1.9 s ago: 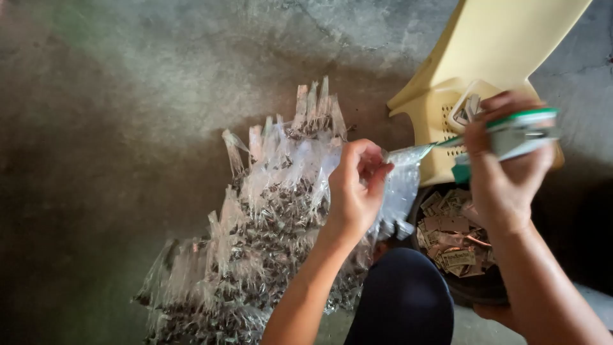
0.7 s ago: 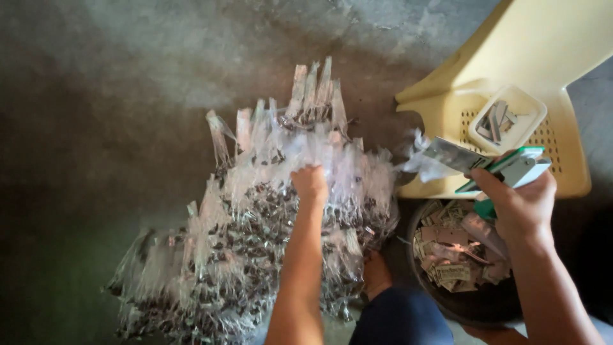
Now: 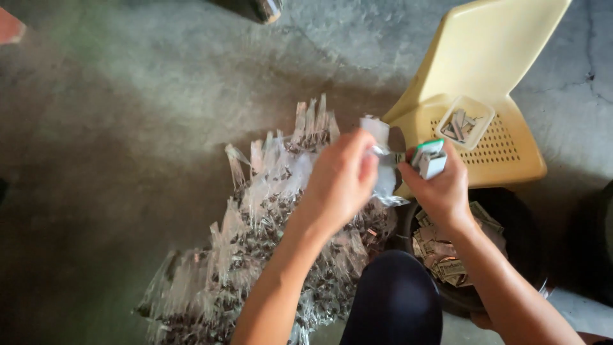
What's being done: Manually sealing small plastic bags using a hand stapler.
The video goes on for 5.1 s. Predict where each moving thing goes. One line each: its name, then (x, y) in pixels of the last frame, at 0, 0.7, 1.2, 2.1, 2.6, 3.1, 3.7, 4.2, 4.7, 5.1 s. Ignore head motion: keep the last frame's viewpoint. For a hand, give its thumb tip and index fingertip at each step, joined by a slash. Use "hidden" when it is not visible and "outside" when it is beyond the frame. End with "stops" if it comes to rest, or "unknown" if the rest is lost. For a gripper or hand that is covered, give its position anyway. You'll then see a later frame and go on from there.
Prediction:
green and white stapler: (428, 159) (482, 162) (440, 134) (473, 158) (473, 169) (447, 170) (472, 184) outside outside outside
header card with plastic bags: (391, 172) (409, 187) (399, 195) (402, 184) (413, 177) (406, 173) (426, 179) (509, 220) outside hidden
small clear plastic bag: (375, 149) (400, 190) (397, 199) (396, 194) (410, 187) (404, 176) (425, 173) (513, 216) hidden hidden
left hand: (371, 158)/(375, 150) (420, 208)/(419, 172) (394, 177)/(393, 165) (393, 178)/(380, 164) (417, 171)/(394, 148) (390, 176)/(379, 168) (429, 190)/(409, 122) (450, 240)/(459, 212) (396, 241)/(397, 226) (377, 243)/(377, 231)
right hand: (399, 167)/(411, 156) (440, 179)/(456, 155) (427, 120)/(428, 124) (449, 166)/(454, 152) (446, 176)/(457, 162) (426, 174)/(439, 160) (458, 185)/(456, 172) (538, 183)/(558, 160) unknown

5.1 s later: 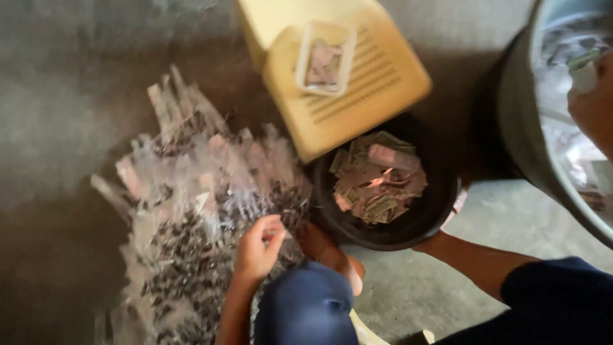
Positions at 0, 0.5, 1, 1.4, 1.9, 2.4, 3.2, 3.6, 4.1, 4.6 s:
green and white stapler: (586, 73) (362, 204) (378, 187) (372, 167) (348, 168) (245, 224) (290, 197) (256, 176) (260, 179) (262, 191)
printed header card: hidden hidden hidden (359, 173) (317, 176) (178, 243) (206, 246) (234, 229) (249, 218) (257, 227)
small clear plastic bag: hidden hidden hidden (175, 206) (179, 194) (173, 306) (229, 288) (259, 265) (269, 250) (278, 246)
left hand: (283, 235)/(280, 220) (255, 279)/(251, 264) (258, 228)/(255, 217) (195, 225)/(196, 222) (179, 209)/(174, 207) (176, 341)/(116, 309) (219, 246)/(177, 249) (254, 231)/(227, 234) (263, 221)/(241, 216) (269, 228)/(253, 216)
right hand: (579, 98)/(594, 86) (368, 193)/(366, 189) (389, 194)/(382, 184) (369, 181)/(377, 166) (335, 184)/(335, 165) (231, 233)/(211, 216) (237, 184)/(239, 164) (229, 135)/(252, 151) (233, 148)/(257, 161) (238, 161)/(263, 166)

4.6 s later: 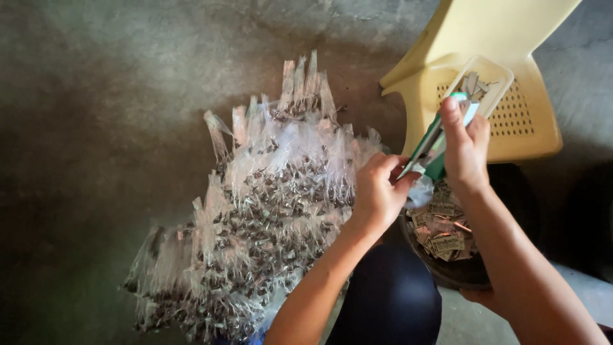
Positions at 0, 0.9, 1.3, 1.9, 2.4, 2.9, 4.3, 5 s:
green and white stapler: (439, 139) (457, 124) (454, 130) (422, 136) (424, 121) (419, 118) (415, 137) (419, 137)
printed header card: (406, 171) (405, 128) (405, 135) (375, 141) (358, 136) (340, 139) (371, 138) (371, 138)
small clear plastic bag: (418, 192) (384, 164) (401, 148) (387, 161) (370, 163) (348, 179) (362, 170) (371, 155)
small clear plastic bag: hidden hidden (307, 142) (349, 105) (327, 139) (335, 173) (362, 168) (369, 154)
left hand: (415, 176)/(410, 160) (400, 135)/(398, 119) (318, 161)/(319, 159) (358, 125)/(346, 117) (348, 148)/(323, 108) (344, 179)/(332, 144) (352, 143)/(350, 136) (288, 134)/(283, 131)
right hand: (446, 105)/(441, 124) (429, 132)/(439, 117) (431, 141)/(438, 128) (400, 144)/(410, 129) (383, 140)/(394, 122) (377, 141)/(386, 117) (395, 146)/(401, 129) (396, 145)/(403, 131)

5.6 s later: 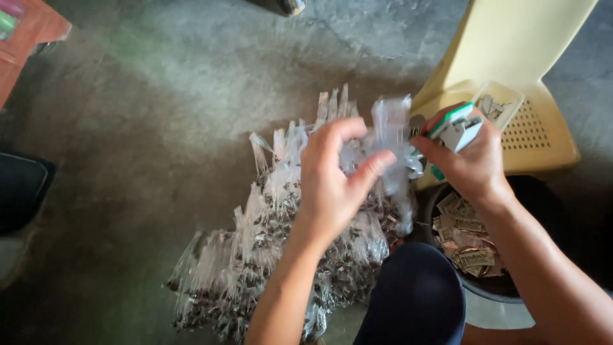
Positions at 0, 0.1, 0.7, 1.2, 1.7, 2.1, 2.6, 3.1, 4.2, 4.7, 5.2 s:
green and white stapler: (454, 129) (461, 136) (466, 136) (443, 112) (418, 126) (448, 157) (449, 151) (439, 158) hidden outside (585, 259)
printed header card: (412, 129) (414, 134) (411, 144) (400, 158) (403, 166) (397, 155) (403, 146) (400, 162) outside outside hidden
small clear plastic bag: (410, 163) (411, 170) (407, 186) (411, 191) (407, 194) (398, 186) (402, 182) (398, 172) outside outside hidden
small clear plastic bag: (408, 163) (408, 168) (407, 184) (410, 189) (406, 194) (398, 185) (402, 180) (398, 172) outside outside hidden
small clear plastic bag: (393, 144) (395, 146) (405, 181) (409, 189) (405, 194) (398, 183) (402, 179) (398, 172) outside outside hidden
left hand: (400, 165)/(371, 133) (399, 153)/(380, 108) (401, 155)/(402, 146) (410, 170)/(395, 149) (402, 170)/(393, 165) (388, 166)/(375, 159) (403, 161)/(376, 145) (390, 176)/(381, 160) (420, 234)/(426, 214) (372, 225)/(375, 202) (414, 224)/(418, 206)
right hand: (417, 145)/(433, 127) (422, 153)/(437, 133) (433, 150)/(442, 134) (422, 86)/(433, 118) (400, 99)/(413, 124) (431, 167)/(429, 156) (416, 164)/(430, 156) (420, 171)/(430, 155) outside outside (589, 264)/(584, 244)

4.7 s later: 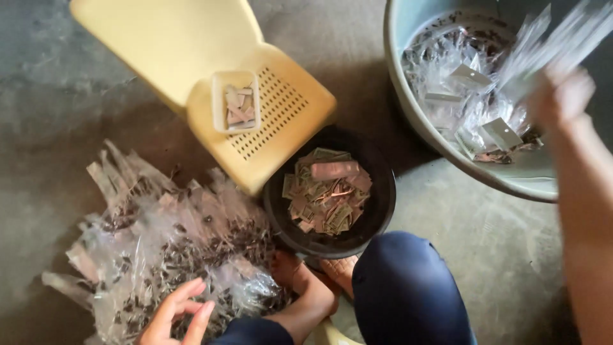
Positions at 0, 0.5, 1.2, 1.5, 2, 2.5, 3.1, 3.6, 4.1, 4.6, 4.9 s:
green and white stapler: (546, 91) (393, 167) (314, 197) (325, 149) (312, 191) (278, 202) (263, 190) (177, 222) (201, 271) (202, 203) (194, 220)
printed header card: hidden hidden hidden (317, 164) (287, 218) (247, 215) (234, 205) (121, 256) outside (156, 310) (188, 287)
small clear plastic bag: hidden hidden hidden hidden hidden hidden (154, 210) (133, 268) outside (173, 320) (215, 298)
left hand: (212, 311)/(198, 284) (238, 290)/(230, 268) (224, 285)/(216, 265) (230, 278)/(220, 259) (288, 236)/(285, 226) (239, 228)/(233, 212) (162, 238)/(161, 239) outside outside (170, 306)/(143, 318) (204, 276)/(185, 287)
right hand: (549, 70)/(559, 59) (398, 169)/(385, 157) (314, 200)/(313, 190) (323, 170)/(325, 154) (302, 207)/(293, 191) (266, 206)/(266, 194) (253, 202)/(253, 189) (165, 250)/(156, 231) (188, 307)/(175, 284) (177, 204)/(179, 193) (161, 203)/(186, 213)

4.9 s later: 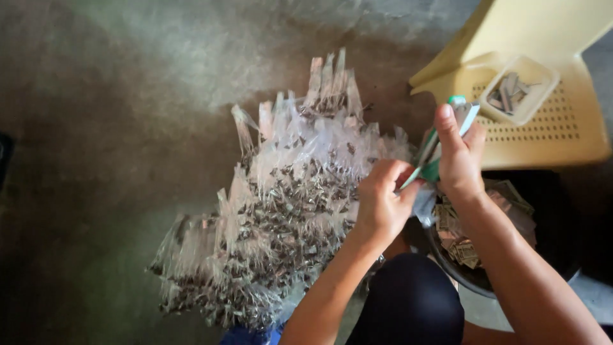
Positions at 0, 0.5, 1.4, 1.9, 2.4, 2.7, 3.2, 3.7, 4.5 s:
green and white stapler: (445, 139) (463, 149) (449, 135) (545, 174) (597, 179) (462, 128) (467, 150) (472, 162) (447, 174)
printed header card: (410, 179) (419, 157) (391, 139) (456, 195) (455, 179) (437, 196) (421, 149) (439, 158) (408, 171)
small clear plastic bag: (423, 203) (400, 158) (395, 157) (455, 231) (445, 209) (442, 208) (409, 169) (417, 166) (404, 180)
small clear plastic bag: hidden (321, 120) (386, 174) (452, 230) (443, 209) (442, 208) (411, 168) (420, 165) (404, 180)
small clear plastic bag: hidden hidden hidden hidden hidden hidden hidden (288, 117) (320, 153)
left hand: (425, 181)/(413, 177) (336, 129)/(335, 127) (407, 222)/(391, 203) (433, 224)/(458, 218) (424, 195)/(423, 182) (430, 185)/(432, 183) (397, 151)/(396, 149) (297, 129)/(286, 129) (322, 178)/(313, 175)
right hand: (446, 108)/(439, 130) (439, 155)/(443, 144) (412, 143)/(432, 124) (478, 192)/(508, 167) (519, 170)/(561, 152) (429, 116)/(442, 132) (448, 161)/(455, 147) (454, 168)/(463, 154) (428, 183)/(435, 170)

